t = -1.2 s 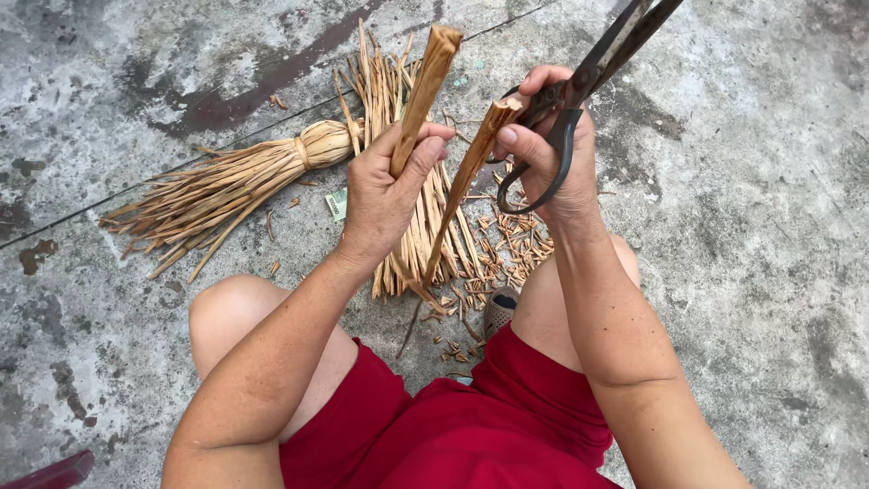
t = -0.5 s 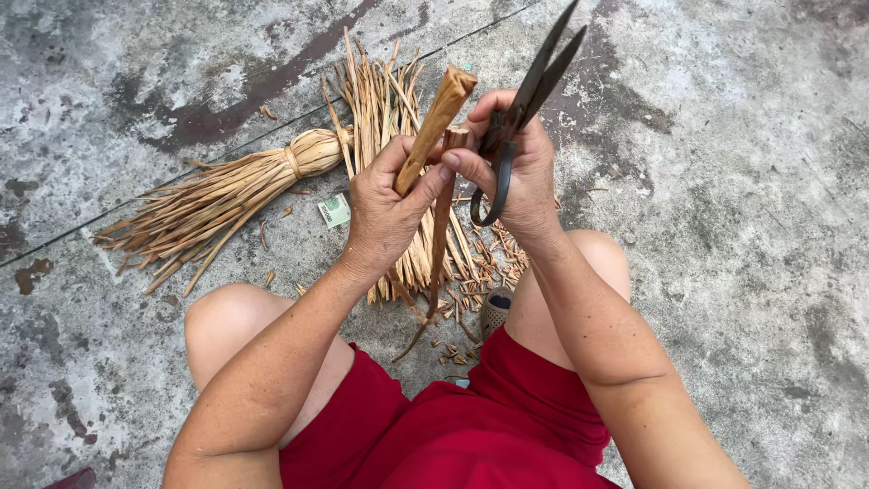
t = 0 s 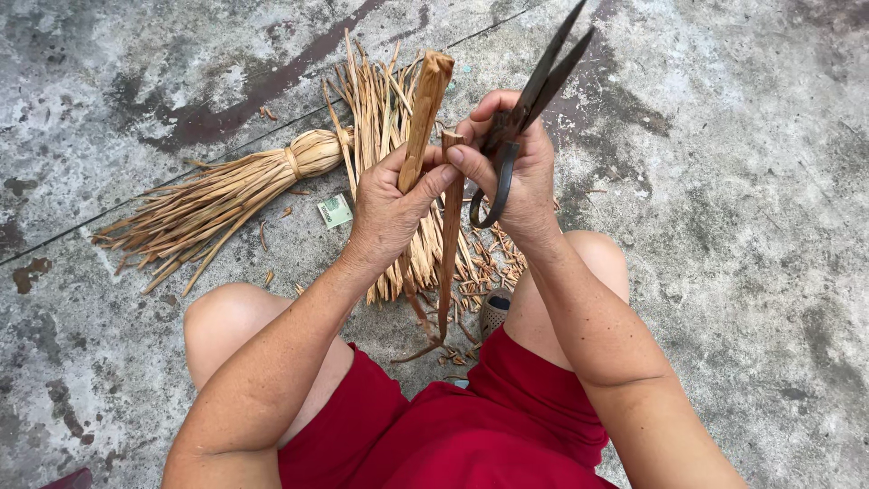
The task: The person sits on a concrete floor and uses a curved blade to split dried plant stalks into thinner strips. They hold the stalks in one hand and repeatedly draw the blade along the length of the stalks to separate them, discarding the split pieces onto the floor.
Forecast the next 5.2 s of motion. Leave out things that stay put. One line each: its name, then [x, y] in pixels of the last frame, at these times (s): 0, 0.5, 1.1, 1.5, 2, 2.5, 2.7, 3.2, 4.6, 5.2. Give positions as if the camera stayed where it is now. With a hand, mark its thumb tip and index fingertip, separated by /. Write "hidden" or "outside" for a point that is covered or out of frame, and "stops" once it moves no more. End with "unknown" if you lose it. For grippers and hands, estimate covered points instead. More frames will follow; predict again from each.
large black scissors: [511, 128] [467, 141] [448, 148] [448, 152] [455, 153] [492, 126] [493, 126] [531, 112] [453, 152] [462, 145]
light tan dried stalk: [422, 129] [341, 124] [351, 128] [369, 134] [384, 133] [402, 133] [407, 125] [456, 123] [424, 162] [438, 163]
darker brown dried stalk: [451, 224] [412, 184] [410, 190] [419, 202] [426, 207] [430, 215] [431, 209] [427, 233] [378, 141] [396, 134]
left hand: [450, 171]/[451, 159] [384, 124]/[382, 113] [391, 123]/[390, 112] [405, 126]/[405, 120] [420, 132]/[418, 131] [439, 141]/[436, 139] [431, 133]/[438, 121] [452, 154]/[447, 107] [416, 122]/[416, 127] [437, 133]/[432, 132]
right hand: [452, 150]/[478, 112] [426, 179]/[449, 115] [411, 196]/[441, 130] [409, 195]/[440, 141] [417, 190]/[445, 153] [444, 160]/[460, 134] [444, 152]/[462, 123] [479, 128]/[502, 97] [411, 197]/[443, 138] [424, 169]/[443, 148]

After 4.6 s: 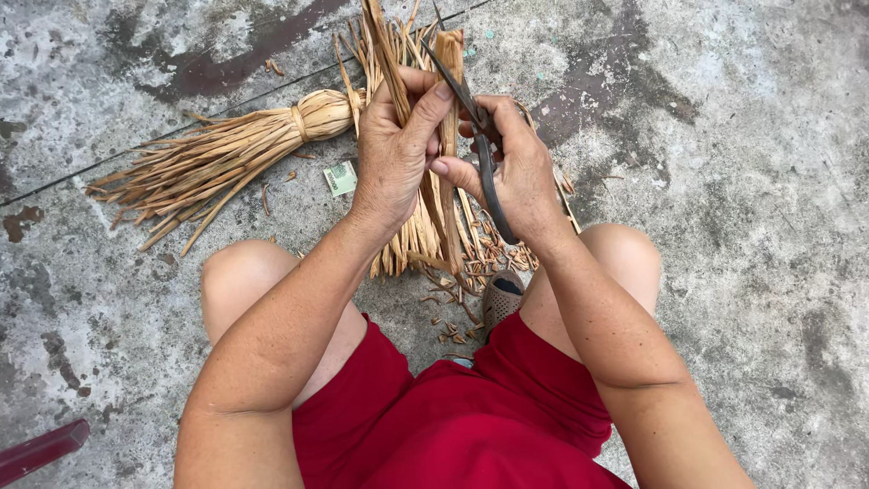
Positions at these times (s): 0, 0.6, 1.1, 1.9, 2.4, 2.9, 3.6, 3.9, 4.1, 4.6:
large black scissors: [481, 128] [490, 120] [551, 100] [491, 112] [488, 130] [563, 150] [519, 208] [568, 107] [562, 103] [547, 117]
light tan dried stalk: [449, 136] [462, 138] [446, 132] [452, 132] [451, 191] [613, 239] [355, 185] [333, 211] [328, 220] [317, 228]
darker brown dried stalk: [401, 109] [420, 102] [400, 90] [421, 85] [506, 142] [596, 202] [344, 186] [323, 218] [318, 227] [309, 234]
left hand: [445, 90]/[443, 96] [466, 105]/[459, 103] [441, 85]/[434, 96] [457, 80]/[464, 76] [458, 95]/[463, 102] [429, 67]/[463, 106] [344, 11]/[376, 13] [395, 94]/[419, 104] [405, 125]/[426, 133] [402, 129]/[416, 138]
right hand: [431, 174]/[470, 111] [448, 144]/[468, 121] [506, 100]/[513, 98] [450, 138]/[465, 101] [440, 141]/[466, 104] [502, 175]/[509, 140] [479, 217]/[473, 184] [531, 132]/[542, 92] [522, 124]/[534, 99] [502, 139]/[527, 99]

